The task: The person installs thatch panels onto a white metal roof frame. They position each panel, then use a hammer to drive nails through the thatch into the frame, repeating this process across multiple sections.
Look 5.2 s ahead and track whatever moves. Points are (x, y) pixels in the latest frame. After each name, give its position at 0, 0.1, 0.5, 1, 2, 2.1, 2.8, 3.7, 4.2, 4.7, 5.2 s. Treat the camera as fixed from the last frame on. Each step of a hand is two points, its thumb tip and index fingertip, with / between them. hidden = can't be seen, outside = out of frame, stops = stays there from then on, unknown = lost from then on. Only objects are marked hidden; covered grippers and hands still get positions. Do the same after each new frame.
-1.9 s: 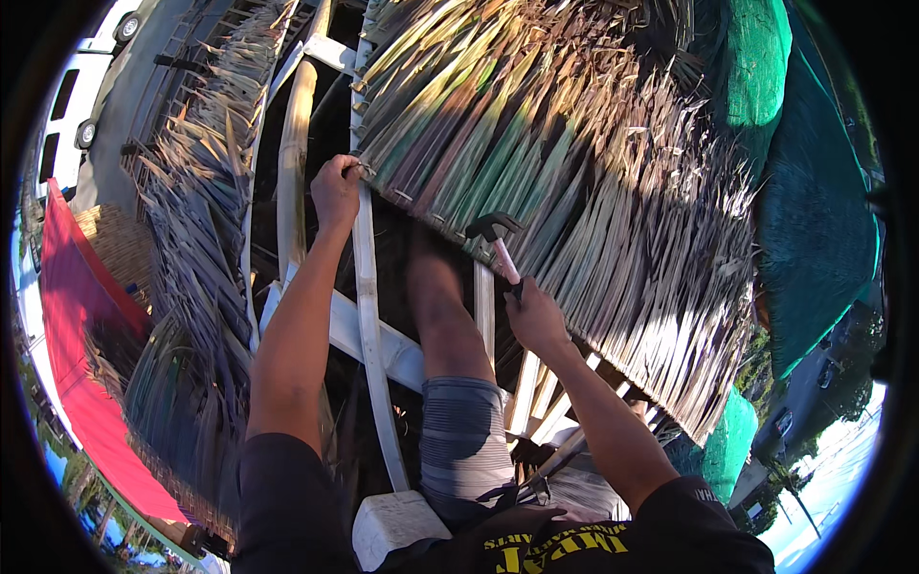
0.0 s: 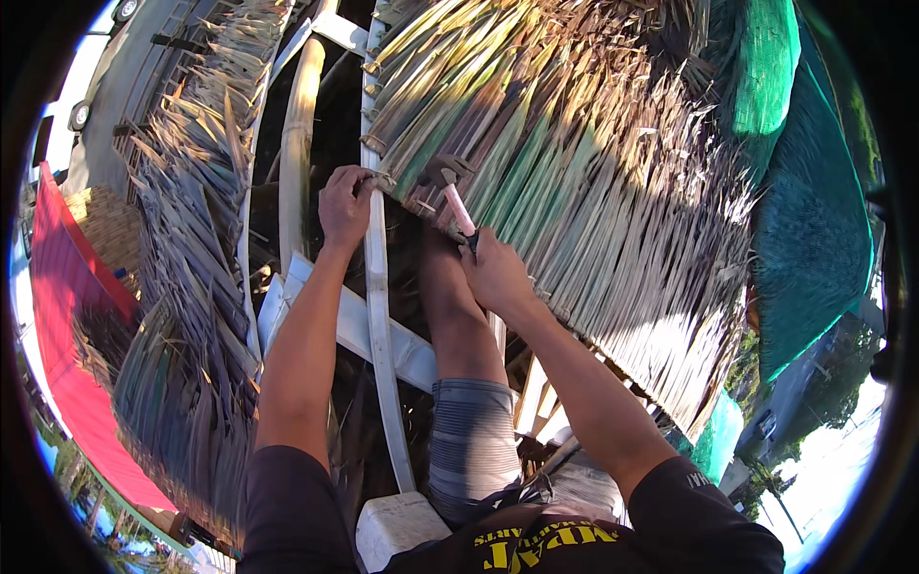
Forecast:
claw hammer with pink and black handle: (458, 208) (462, 214) (464, 220) (417, 115) (580, 252) (582, 255) (537, 305) (553, 313) (593, 246) (591, 331) (625, 347)
small metal nail: hidden hidden hidden hidden (544, 282) (547, 284) (489, 254) hidden hidden hidden hidden
left hand: (374, 180)/(370, 175) (371, 180)/(368, 175) (404, 192)/(362, 173) (401, 191)/(348, 169) (536, 282)/(538, 270) (540, 284)/(541, 275) (485, 262)/(488, 249) (448, 217)/(437, 214) (446, 214)/(441, 212) (450, 215)/(438, 212) (586, 366)/(593, 355)
right hand: (460, 248)/(478, 244) (469, 257)/(487, 253) (472, 261)/(489, 255) (415, 185)/(433, 177) (555, 265)/(555, 282) (557, 270)/(557, 287) (530, 337)/(543, 339) (540, 347)/(553, 348) (568, 306)/(581, 305) (565, 321)/(572, 324) (605, 356)/(600, 368)

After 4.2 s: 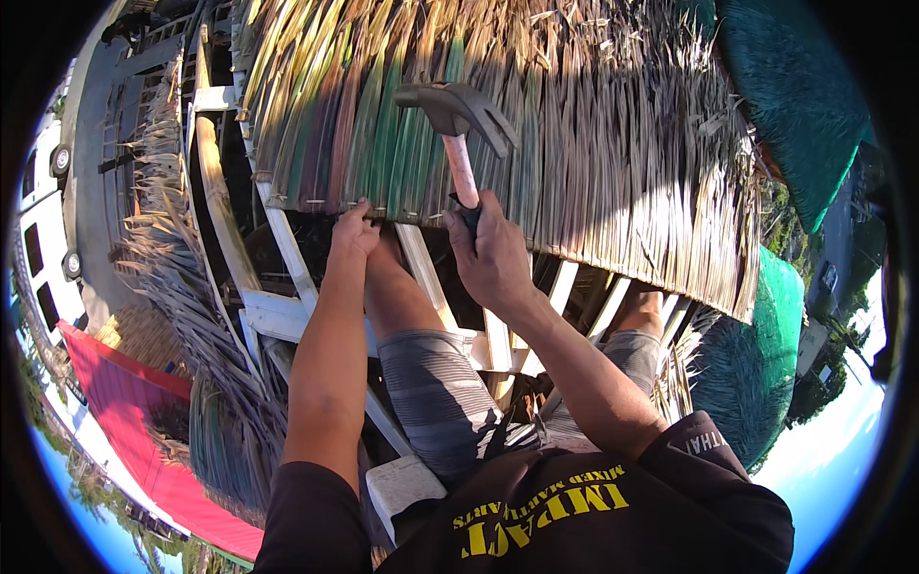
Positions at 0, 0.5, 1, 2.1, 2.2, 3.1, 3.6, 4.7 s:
claw hammer with pink and black handle: (459, 162) (501, 248) (570, 248) (554, 277) (549, 273) (583, 290) (565, 249) (423, 473)
small metal nail: hidden hidden (534, 276) (513, 243) (510, 240) hidden hidden hidden
left hand: (363, 194)/(363, 193) (364, 193)/(360, 194) (527, 285)/(530, 271) (514, 246)/(510, 238) (511, 244)/(508, 237) (527, 244)/(530, 248) (474, 279)/(473, 269) (435, 472)/(431, 462)
right hand: (460, 233)/(476, 226) (464, 248)/(476, 248) (546, 267)/(548, 282) (557, 307)/(563, 302) (555, 307)/(562, 304) (582, 305)/(585, 298) (572, 280)/(575, 283) (471, 486)/(473, 459)

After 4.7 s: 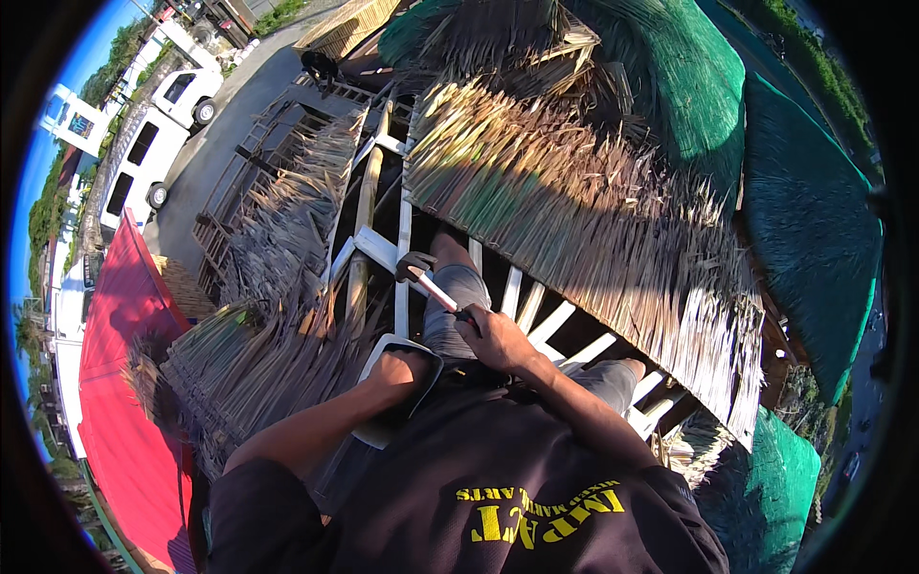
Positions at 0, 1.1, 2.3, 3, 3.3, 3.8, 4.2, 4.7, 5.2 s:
claw hammer with pink and black handle: (435, 291) (620, 302) (630, 344) (640, 342) (652, 349) (624, 341) (619, 331) (657, 339) (654, 338)
small metal nail: hidden (574, 319) (603, 331) hidden hidden hidden hidden hidden hidden
left hand: (420, 370)/(420, 366) (572, 316)/(575, 317) (606, 337)/(603, 332) (576, 318)/(569, 321) (576, 318)/(568, 321) (581, 322)/(566, 332) (579, 320)/(579, 332) (572, 318)/(571, 329) (622, 342)/(623, 342)
right hand: (458, 326)/(467, 317) (596, 319)/(604, 326) (639, 368)/(643, 370) (647, 363)/(650, 367) (651, 363)/(654, 366) (610, 347)/(610, 356) (606, 336)/(608, 346) (624, 345)/(628, 350) (632, 343)/(631, 348)

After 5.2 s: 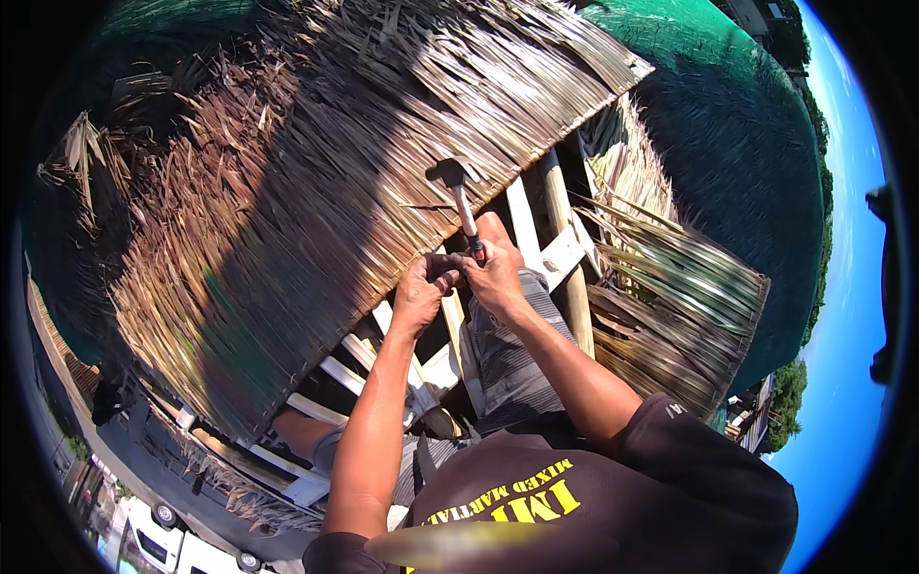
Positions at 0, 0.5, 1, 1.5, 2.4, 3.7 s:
claw hammer with pink and black handle: (465, 211) (564, 191) (563, 181) (538, 191) (588, 175) (530, 194)
small metal nail: hidden (529, 231) (505, 185) hidden hidden hidden
left hand: (454, 272)/(454, 265) (533, 228)/(527, 229) (506, 184)/(502, 184) (502, 184)/(498, 179) (473, 199)/(479, 199) (488, 211)/(493, 212)
right hand: (460, 255)/(467, 259) (540, 217)/(542, 230) (557, 212)/(564, 222) (554, 219)/(561, 213) (577, 206)/(587, 203) (543, 222)/(549, 224)

